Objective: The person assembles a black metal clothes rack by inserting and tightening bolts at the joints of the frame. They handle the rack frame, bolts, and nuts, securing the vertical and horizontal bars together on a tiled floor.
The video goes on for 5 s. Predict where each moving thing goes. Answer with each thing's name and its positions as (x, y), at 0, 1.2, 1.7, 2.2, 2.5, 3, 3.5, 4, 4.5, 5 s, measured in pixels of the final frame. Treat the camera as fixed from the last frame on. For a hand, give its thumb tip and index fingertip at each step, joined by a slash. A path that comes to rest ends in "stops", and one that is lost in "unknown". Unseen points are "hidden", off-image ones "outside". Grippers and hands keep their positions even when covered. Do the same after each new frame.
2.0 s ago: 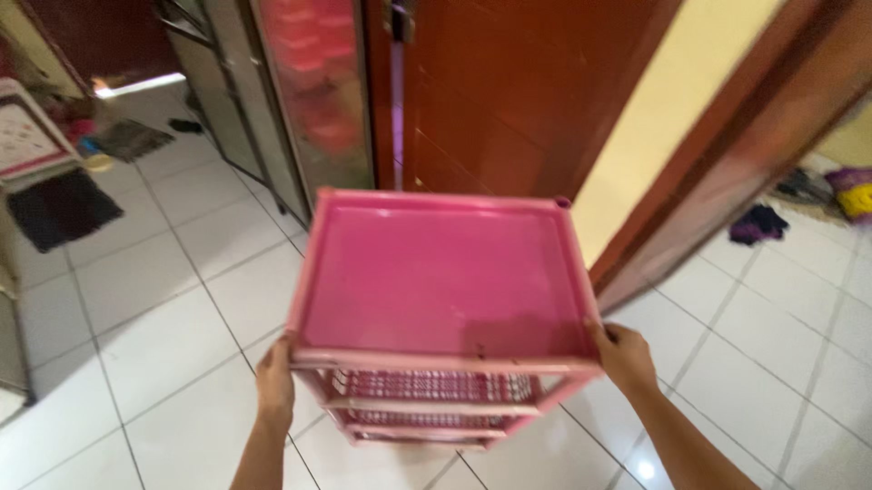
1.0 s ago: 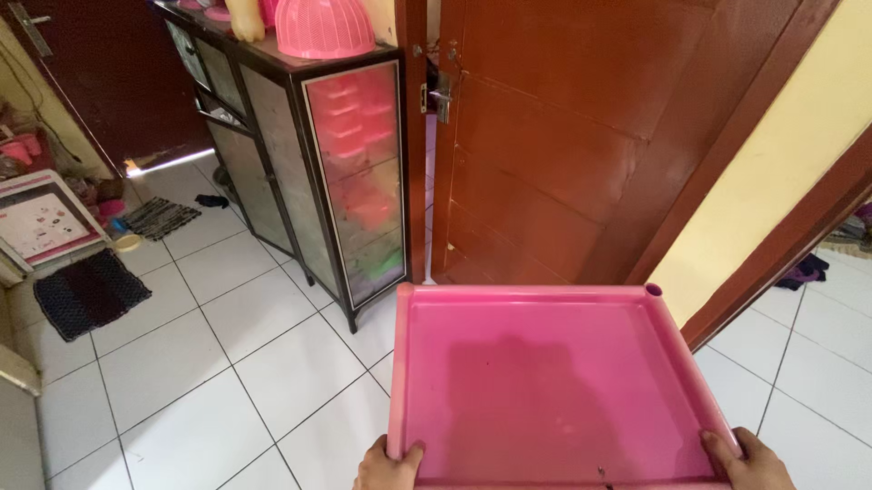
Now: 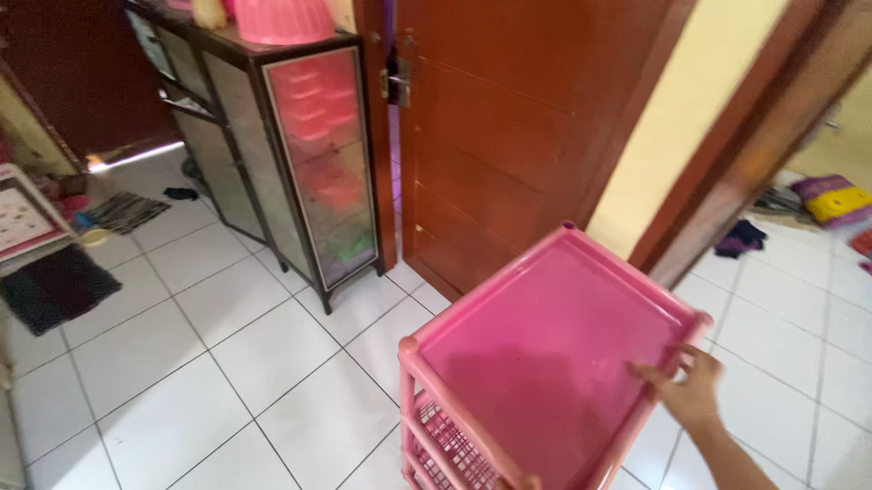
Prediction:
pink plastic tiered shelf: (545, 367) (608, 349) (591, 334) (637, 386) (654, 376) (670, 382) (706, 421) (683, 362) (736, 401) (713, 366)
left hand: (545, 479)/(518, 444) (502, 362)/(493, 340) (502, 357)/(496, 332) (547, 390)/(532, 369) (542, 369)/(548, 371) (530, 383)/(551, 385) (560, 473)/(559, 442) (512, 360)/(498, 322) (556, 325)/(557, 321) (560, 346)/(554, 331)
right hand: (636, 367)/(673, 352) (504, 361)/(487, 320) (491, 345)/(487, 314) (532, 331)/(511, 327) (535, 324)/(520, 322) (515, 359)/(522, 314) outside/(663, 431) (728, 433)/(709, 375) (582, 339)/(588, 286) (573, 340)/(574, 298)

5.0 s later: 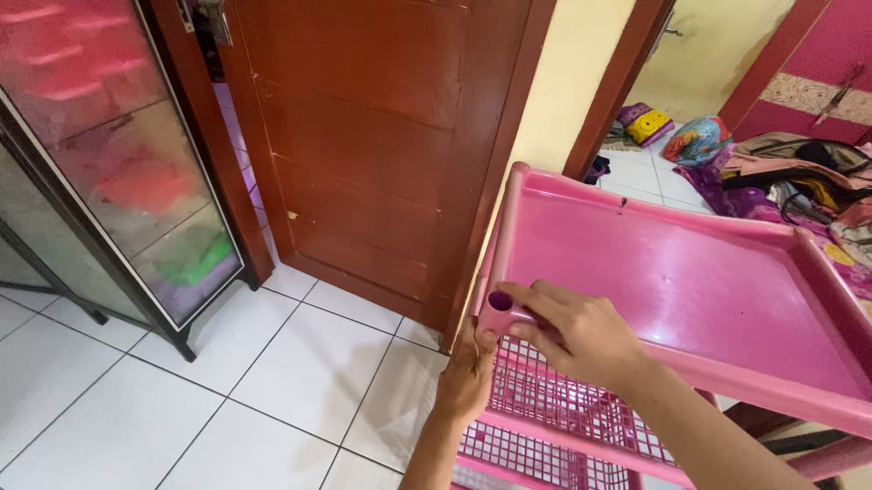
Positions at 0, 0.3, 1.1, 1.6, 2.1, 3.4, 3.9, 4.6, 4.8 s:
pink plastic tiered shelf: (654, 320) (734, 325) (594, 313) (664, 317) (636, 316) (607, 305) (583, 294) (536, 303) (520, 293)
left hand: (487, 331)/(471, 308) (469, 323)/(463, 311) (562, 366)/(476, 373) (471, 378)/(399, 328) (433, 379)/(406, 347) (405, 338)/(329, 306) (359, 365)/(340, 323) (320, 356)/(309, 358) (310, 332)/(298, 352)
right hand: (508, 332)/(498, 277) (503, 295)/(514, 273) (677, 403)/(687, 426) (729, 330)/(766, 312) (619, 351)/(624, 346) (561, 380)/(563, 386) (499, 364)/(496, 376) (617, 337)/(613, 353) (605, 332)/(598, 347)

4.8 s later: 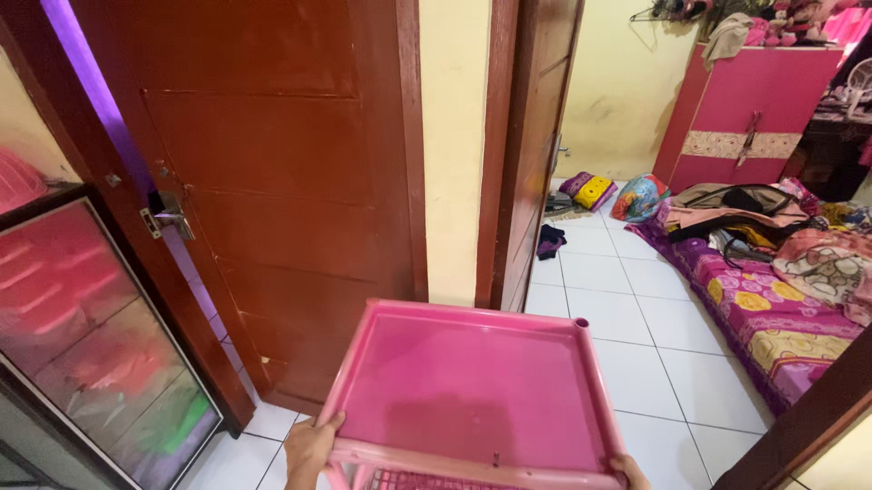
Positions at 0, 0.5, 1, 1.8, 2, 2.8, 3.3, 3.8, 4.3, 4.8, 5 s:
pink plastic tiered shelf: (470, 397) (488, 375) (488, 375) hidden hidden hidden hidden hidden hidden hidden hidden
left hand: (342, 411)/(332, 427) (385, 369)/(342, 358) (212, 387)/(140, 359) unknown
right hand: (608, 428)/(607, 442) (621, 401)/(670, 389) (408, 342)/(415, 307) unknown

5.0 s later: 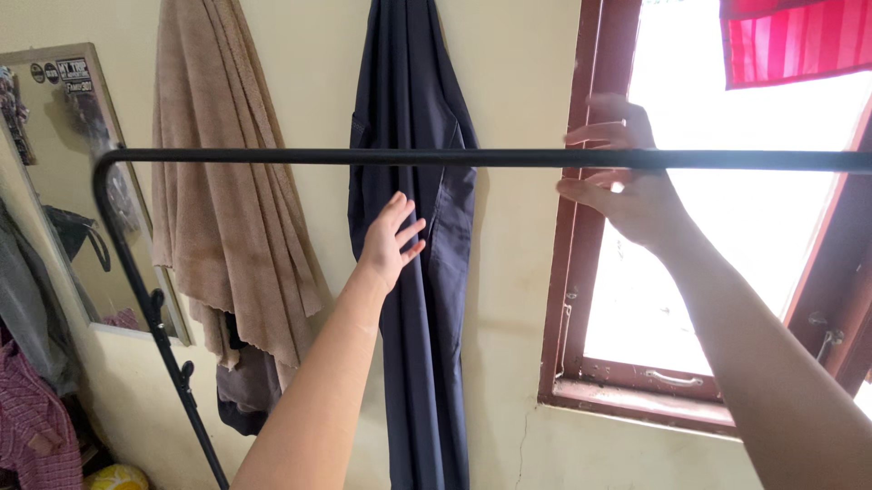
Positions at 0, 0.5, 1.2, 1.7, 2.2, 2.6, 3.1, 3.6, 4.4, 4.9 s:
black metal clothes rack: (490, 299) (502, 305) (381, 335) outside hidden hidden hidden hidden hidden hidden
left hand: (398, 197)/(402, 194) (358, 152)/(357, 128) (230, 38)/(252, 33) outside unknown
right hand: (564, 188)/(588, 114) (624, 120)/(569, 141) (588, 37)/(563, 63) (484, 58)/(428, 91) (337, 81)/(319, 118) (303, 225)/(311, 275) outside outside unknown

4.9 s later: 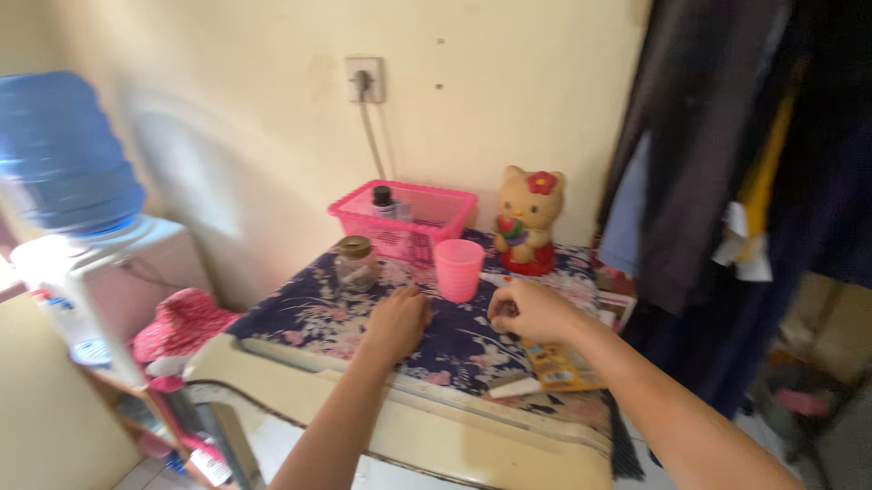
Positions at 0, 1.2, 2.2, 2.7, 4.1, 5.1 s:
small metal hex key: (501, 312) outside hidden hidden hidden hidden
left hand: (422, 314)/(421, 314) outside unknown
right hand: (496, 325)/(495, 318) outside unknown

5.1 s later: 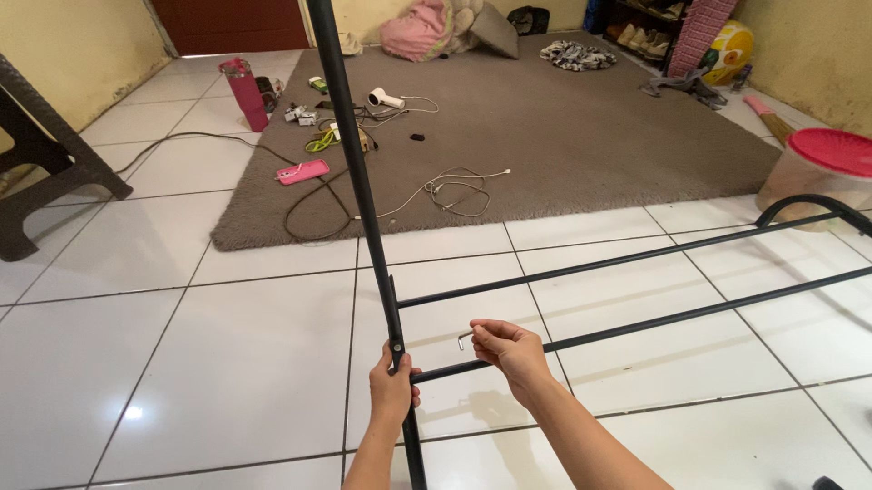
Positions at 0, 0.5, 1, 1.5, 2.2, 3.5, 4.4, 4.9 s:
black metal clothes rack: (477, 290) (474, 297) (458, 299) (456, 302) stops
small metal hex key: (465, 338) (435, 350) (415, 347) (413, 346) (407, 348) (401, 350) (401, 352) (409, 344)
left hand: (408, 357)/(396, 338) (412, 361)/(401, 342) (414, 364)/(401, 347) (413, 361)/(412, 362) (411, 364)/(415, 365) stops
right hand: (478, 329)/(472, 327) (444, 349)/(435, 346) (422, 346)/(418, 345) (420, 347)/(415, 345) (419, 343)/(409, 343) (412, 346)/(401, 348) (412, 349)/(399, 351) (413, 343)/(413, 340)

